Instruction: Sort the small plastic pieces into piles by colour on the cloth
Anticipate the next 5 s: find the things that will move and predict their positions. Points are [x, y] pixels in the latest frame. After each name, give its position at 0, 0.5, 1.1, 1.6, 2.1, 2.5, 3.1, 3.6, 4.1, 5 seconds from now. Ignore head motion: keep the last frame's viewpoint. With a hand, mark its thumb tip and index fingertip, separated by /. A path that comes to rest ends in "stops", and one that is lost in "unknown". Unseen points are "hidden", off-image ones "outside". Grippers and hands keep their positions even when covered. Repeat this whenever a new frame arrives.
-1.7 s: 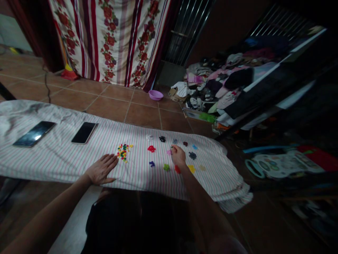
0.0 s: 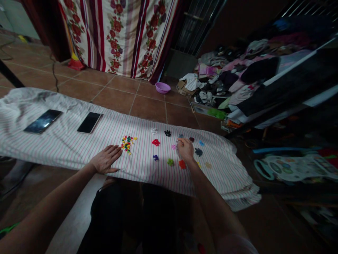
small dark green plastic piece: hidden hidden [128, 140] [128, 140] [129, 140] [137, 141] [165, 144] [185, 145] stops
right hand: [180, 143]/[176, 140] [144, 143]/[140, 142] [131, 142]/[128, 141] [129, 141]/[128, 141] [131, 141]/[129, 140] [139, 144]/[137, 141] [167, 146]/[163, 144] [187, 148]/[184, 145] stops

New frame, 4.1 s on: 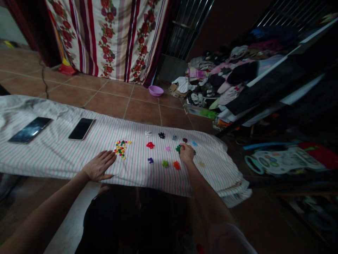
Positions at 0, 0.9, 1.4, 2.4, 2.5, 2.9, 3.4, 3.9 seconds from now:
right hand: [183, 147]/[180, 145] [182, 149]/[179, 146] [169, 146]/[165, 143] [127, 145]/[124, 143] [126, 144]/[124, 143] [125, 144]/[123, 143] stops

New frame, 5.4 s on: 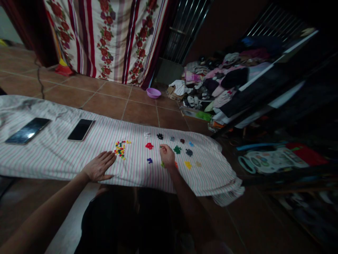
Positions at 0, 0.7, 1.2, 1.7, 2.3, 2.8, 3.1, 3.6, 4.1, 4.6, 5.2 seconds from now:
small dark green plastic piece: [161, 147] [181, 150] [180, 150] [180, 150] hidden hidden hidden hidden hidden hidden hidden
right hand: [162, 150]/[160, 147] [184, 153]/[181, 149] [182, 154]/[179, 150] [181, 154]/[180, 148] [179, 153]/[178, 147] [179, 152]/[178, 147] [181, 153]/[180, 147] [184, 153]/[183, 146] [171, 153]/[169, 147] [164, 150]/[165, 147] [165, 150]/[164, 147]

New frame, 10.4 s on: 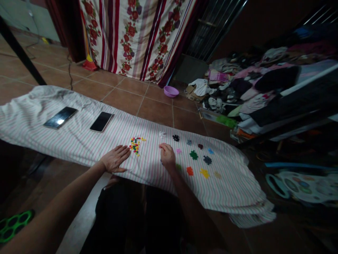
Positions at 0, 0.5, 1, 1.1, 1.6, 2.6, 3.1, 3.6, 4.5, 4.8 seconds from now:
small brown plastic piece: hidden [138, 138] [138, 138] [138, 138] [138, 138] [139, 138] [141, 139] [143, 143] [145, 144] [149, 143]
right hand: [162, 150]/[157, 146] [143, 143]/[139, 139] [141, 139]/[138, 137] [140, 138]/[138, 137] [140, 139]/[137, 138] [141, 138]/[137, 138] [142, 138]/[140, 138] [143, 139]/[142, 141] [145, 143]/[147, 144] [149, 144]/[150, 144]

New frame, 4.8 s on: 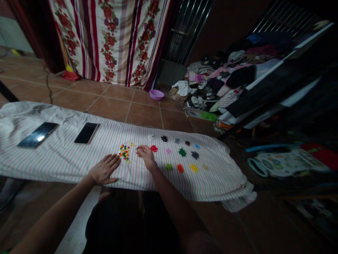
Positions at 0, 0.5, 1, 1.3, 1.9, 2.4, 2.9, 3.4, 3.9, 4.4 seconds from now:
small brown plastic piece: [137, 148] [153, 151] [179, 148] [192, 147] [188, 142] stops
right hand: [138, 149]/[139, 148] [154, 153]/[153, 151] unknown

